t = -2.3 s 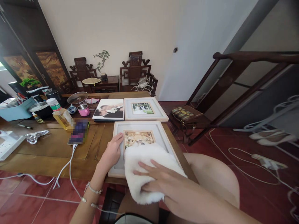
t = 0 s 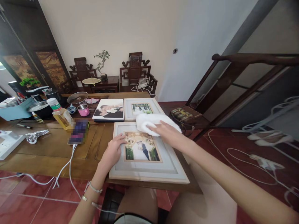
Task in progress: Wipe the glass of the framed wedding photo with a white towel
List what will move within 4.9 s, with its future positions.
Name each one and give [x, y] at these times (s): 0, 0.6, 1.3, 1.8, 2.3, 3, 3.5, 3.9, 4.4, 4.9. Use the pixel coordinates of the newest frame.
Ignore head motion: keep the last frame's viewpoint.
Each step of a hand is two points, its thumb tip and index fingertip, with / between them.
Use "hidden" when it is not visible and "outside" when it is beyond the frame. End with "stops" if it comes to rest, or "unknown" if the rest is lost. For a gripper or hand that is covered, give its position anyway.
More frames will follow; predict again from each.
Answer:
white fluffy towel: [157, 125] [164, 136] [158, 125] [176, 184] [154, 125] [153, 146] [155, 147] [151, 163] [147, 138] [149, 146]
left hand: [117, 146]/[128, 143] [117, 144]/[126, 135] stops
right hand: [163, 131]/[146, 127] [169, 148]/[150, 141] [160, 137]/[145, 128] [182, 210]/[153, 200] [156, 137]/[141, 130] [158, 164]/[137, 154] [158, 167]/[137, 158] [160, 186]/[133, 175] [154, 154]/[133, 149] [161, 164]/[134, 157]

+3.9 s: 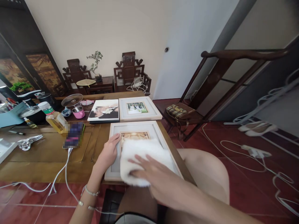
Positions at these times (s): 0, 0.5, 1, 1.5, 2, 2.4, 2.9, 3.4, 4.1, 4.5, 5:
white fluffy towel: [146, 162] [142, 137] [144, 145] [141, 142] [143, 144] [135, 147] [173, 149] [126, 126] [183, 165] [157, 130] [163, 158]
left hand: [114, 146]/[123, 136] [114, 146]/[122, 137] [114, 146]/[122, 137] [114, 146]/[122, 136] [116, 144]/[122, 136] [113, 138]/[116, 130] [118, 144]/[123, 138] [115, 145]/[125, 138] [114, 146]/[122, 137] stops
right hand: [156, 184]/[129, 175] [149, 152]/[129, 149] [156, 161]/[130, 156] [147, 160]/[128, 154] [150, 162]/[128, 153] [134, 169]/[116, 160] [187, 175]/[161, 172] [131, 136]/[116, 134] [188, 190]/[160, 182] [163, 144]/[144, 136] [171, 180]/[146, 172]

